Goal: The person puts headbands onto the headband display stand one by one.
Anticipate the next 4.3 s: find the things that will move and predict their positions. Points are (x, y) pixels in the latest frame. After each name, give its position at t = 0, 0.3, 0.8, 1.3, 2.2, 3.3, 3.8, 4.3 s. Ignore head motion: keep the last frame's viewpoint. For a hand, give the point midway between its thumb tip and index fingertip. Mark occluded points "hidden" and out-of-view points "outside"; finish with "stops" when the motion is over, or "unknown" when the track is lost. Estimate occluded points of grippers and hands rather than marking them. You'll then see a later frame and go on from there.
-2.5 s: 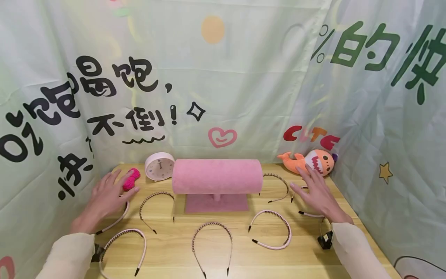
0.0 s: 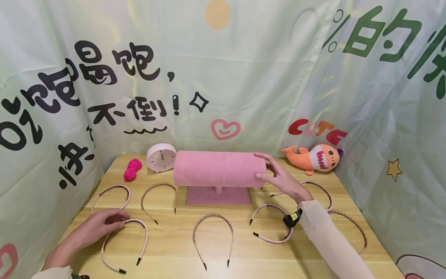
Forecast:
thick pale pink headband with black teeth: (125, 244) (125, 244) (122, 242) (122, 240) (122, 239) (117, 224) (126, 201) (140, 179)
left hand: (130, 223) (131, 223) (127, 221) (123, 220) (118, 224) (107, 207) (115, 187) (134, 166)

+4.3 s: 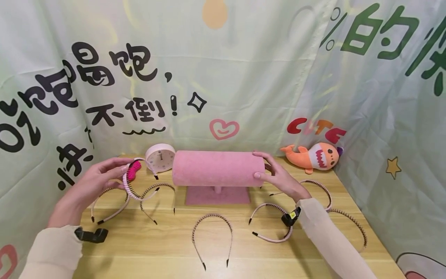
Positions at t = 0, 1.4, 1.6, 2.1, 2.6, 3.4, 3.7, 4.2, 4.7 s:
thick pale pink headband with black teeth: (139, 180) (170, 169) (173, 168) (176, 168) (176, 167) (177, 168) (180, 168) (181, 168) (186, 168)
left hand: (133, 166) (170, 153) (173, 152) (179, 151) (179, 151) (180, 161) (184, 160) (185, 162) (189, 162)

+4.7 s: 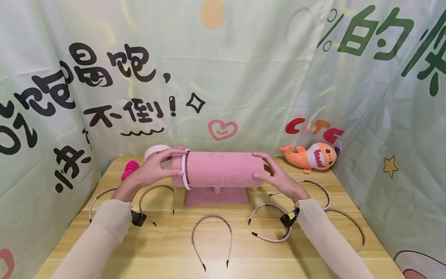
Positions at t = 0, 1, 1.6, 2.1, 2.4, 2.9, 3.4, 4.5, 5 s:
thick pale pink headband with black teeth: (185, 169) (200, 169) (207, 169) (208, 170) (212, 169) stops
left hand: (188, 163) (204, 163) (210, 161) (211, 162) (215, 161) (217, 161) (215, 160) (159, 158) (148, 172)

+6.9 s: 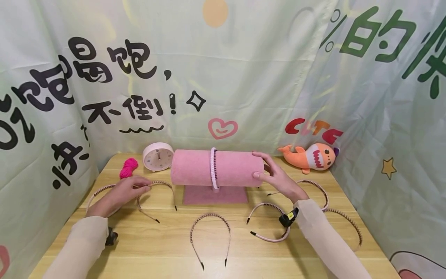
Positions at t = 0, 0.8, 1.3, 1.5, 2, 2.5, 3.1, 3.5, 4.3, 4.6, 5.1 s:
thin pink and black striped headband: (156, 199) (154, 203) (150, 209) (148, 210) (146, 199) (143, 188) (149, 177) (155, 171) (169, 166) (173, 167) (177, 167)
left hand: (154, 188) (148, 189) (144, 194) (142, 195) (136, 188) (136, 177) (143, 166) (150, 161) (168, 156) (174, 154) (180, 154)

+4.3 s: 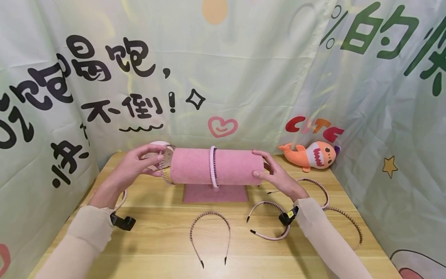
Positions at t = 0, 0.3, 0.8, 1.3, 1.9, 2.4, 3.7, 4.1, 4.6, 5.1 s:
thin pink and black striped headband: (167, 165) (172, 165) (176, 166) (176, 166) (176, 166) (179, 166) (203, 167) stops
left hand: (168, 155) (173, 153) (179, 152) (181, 154) (178, 157) (180, 159) (205, 158) (208, 158) (206, 157) (183, 158)

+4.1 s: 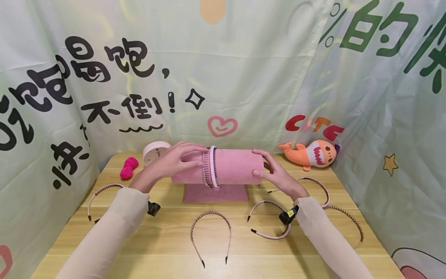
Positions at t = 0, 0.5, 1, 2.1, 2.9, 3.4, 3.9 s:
thin pink and black striped headband: (211, 237) (211, 237) (211, 237) (211, 237) (211, 237) (210, 234) (199, 235)
left hand: (208, 158) (206, 157) (183, 158) (185, 204) (206, 221) (207, 220) (197, 218)

